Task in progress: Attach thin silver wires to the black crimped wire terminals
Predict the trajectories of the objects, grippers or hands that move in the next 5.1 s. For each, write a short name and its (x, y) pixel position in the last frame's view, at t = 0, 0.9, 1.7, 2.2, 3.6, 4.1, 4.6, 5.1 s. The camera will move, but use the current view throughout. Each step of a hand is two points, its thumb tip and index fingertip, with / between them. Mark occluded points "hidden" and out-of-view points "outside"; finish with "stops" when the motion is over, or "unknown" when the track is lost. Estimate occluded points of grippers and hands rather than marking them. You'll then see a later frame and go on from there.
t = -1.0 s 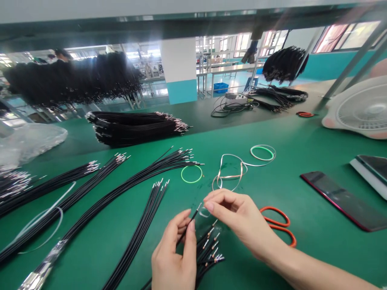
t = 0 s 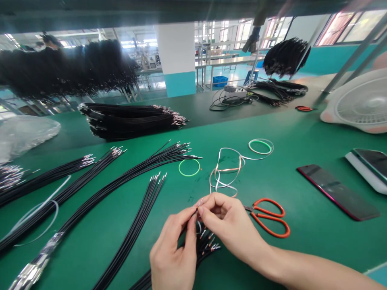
black wire with crimped terminal: (190, 220) (189, 224) (188, 214) (185, 212) (187, 216) (188, 216) (188, 217) (190, 222)
left hand: (194, 220)/(198, 209) (194, 218)/(200, 206) (191, 206)/(192, 209) (187, 203)/(188, 207) (191, 208)/(193, 216) (190, 210)/(193, 214) (190, 213)/(192, 218) (194, 219)/(196, 224)
right hand: (198, 208)/(203, 215) (197, 207)/(203, 214) (194, 208)/(195, 217) (195, 206)/(189, 205) (195, 211)/(198, 221) (196, 211)/(198, 221) (194, 209)/(196, 217) (201, 199)/(191, 186)

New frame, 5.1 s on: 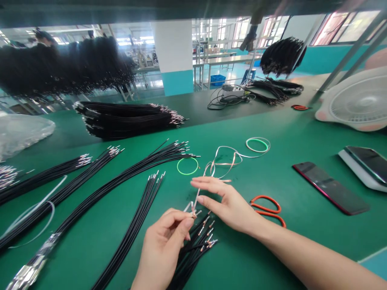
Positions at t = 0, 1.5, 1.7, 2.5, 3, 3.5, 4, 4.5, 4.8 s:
orange-handled scissors: (264, 210) (264, 210) (264, 210) (248, 222) (238, 225) (233, 221) (249, 208) (252, 203) (252, 203)
black wire with crimped terminal: (188, 220) (195, 226) (196, 222) (200, 227) (202, 229) (201, 229) (202, 229) (200, 229) (201, 233)
left hand: (192, 216)/(194, 221) (192, 226)/(200, 228) (193, 221)/(201, 224) (208, 226)/(210, 223) (208, 229)/(212, 227) (209, 228)/(211, 231) (205, 228)/(208, 229) (200, 227)/(209, 229) (204, 230)/(209, 232)
right hand: (198, 197)/(189, 184) (193, 212)/(202, 221) (198, 195)/(201, 215) (245, 226)/(237, 219) (224, 237)/(231, 220) (225, 232)/(230, 217) (250, 203)/(242, 200) (206, 220)/(215, 234) (211, 233)/(214, 235)

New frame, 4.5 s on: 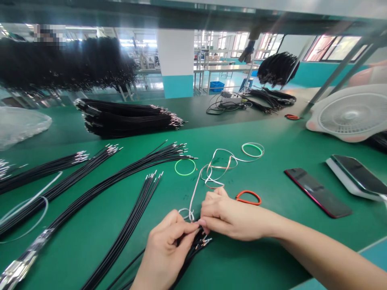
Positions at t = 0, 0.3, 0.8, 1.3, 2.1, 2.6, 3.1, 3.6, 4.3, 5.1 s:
black wire with crimped terminal: (195, 229) (197, 233) (196, 232) (202, 266) (182, 215) (176, 214) hidden hidden hidden hidden
black wire with crimped terminal: hidden hidden hidden hidden hidden hidden hidden (149, 185) (180, 215) (187, 213)
left hand: (196, 227)/(204, 229) (199, 230)/(204, 232) (199, 233)/(201, 230) (196, 269)/(196, 265) (181, 211)/(186, 208) (178, 209)/(182, 202) (138, 211)/(138, 212) (151, 193)/(151, 191) (185, 211)/(185, 214) (190, 211)/(189, 203)
right hand: (202, 219)/(210, 234) (206, 232)/(209, 235) (204, 228)/(209, 234) (189, 222)/(180, 224) (185, 216)/(178, 214) (186, 211)/(189, 214) (196, 203)/(197, 209) (192, 209)/(195, 213) (187, 204)/(185, 210) (194, 203)/(200, 212)

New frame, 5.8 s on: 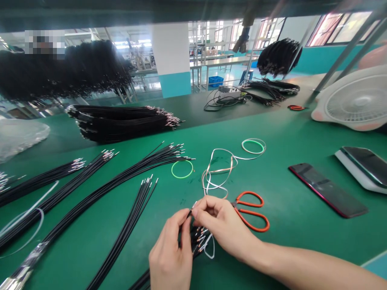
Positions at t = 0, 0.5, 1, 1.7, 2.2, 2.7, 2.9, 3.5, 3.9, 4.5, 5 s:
black wire with crimped terminal: (186, 219) (190, 217) (186, 215) (185, 215) (184, 214) (183, 215) (183, 216) (185, 217) (197, 229) stops
left hand: (187, 221)/(189, 212) (188, 223)/(195, 209) (187, 214)/(188, 206) (187, 210)/(187, 209) (185, 215)/(187, 207) (188, 213)/(186, 210) (187, 212)/(186, 209) (184, 219)/(186, 218) (186, 232)/(199, 231) (186, 238)/(199, 230) (193, 235)/(202, 224)
right hand: (193, 210)/(198, 218) (193, 206)/(198, 218) (190, 210)/(186, 212) (190, 209)/(195, 217) (190, 209)/(196, 219) (189, 210)/(194, 219) (188, 210)/(193, 218) (202, 192)/(202, 204) (196, 206)/(199, 231) (195, 217)/(206, 227) (196, 214)/(208, 226)

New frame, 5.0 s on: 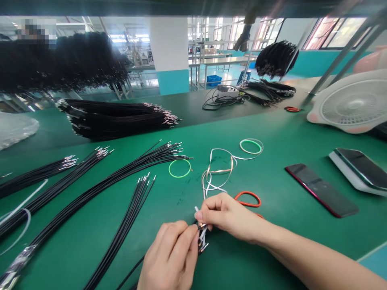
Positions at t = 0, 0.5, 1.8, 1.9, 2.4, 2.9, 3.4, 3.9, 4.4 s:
black wire with crimped terminal: (197, 230) (200, 225) (184, 219) (183, 216) (191, 229) (193, 231) (193, 231) (193, 228) (191, 226)
left hand: (191, 235)/(200, 225) (194, 231)/(203, 222) (184, 214)/(185, 214) (183, 215)/(185, 211) (180, 232)/(192, 227) (182, 235)/(195, 228) (183, 234)/(195, 231) (187, 230)/(193, 238) (191, 221)/(196, 231)
right hand: (194, 214)/(206, 226) (197, 212)/(207, 222) (189, 218)/(192, 227) (190, 214)/(190, 223) (192, 206)/(197, 233) (191, 218)/(203, 229) (192, 217)/(200, 229) (191, 216)/(201, 228) (192, 216)/(200, 226)

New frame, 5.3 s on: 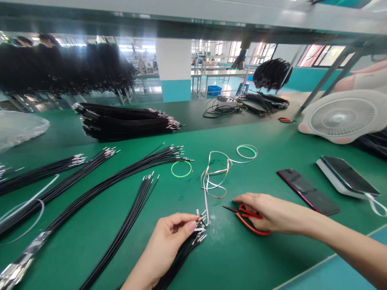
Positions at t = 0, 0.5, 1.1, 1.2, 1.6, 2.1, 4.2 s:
orange-handled scissors: (247, 217) (238, 225) (229, 224) (229, 223) (229, 222) (224, 205) (244, 211)
left hand: (199, 221)/(202, 217) (201, 225)/(205, 224) (201, 224)/(206, 225) (201, 225)/(206, 226) (201, 225)/(205, 226) (199, 229)/(203, 231) unknown
right hand: (248, 215)/(234, 205) (226, 233)/(230, 222) (220, 227)/(226, 220) (219, 226)/(225, 220) (219, 224)/(224, 217) (227, 210)/(224, 214) (186, 203)/(181, 196)

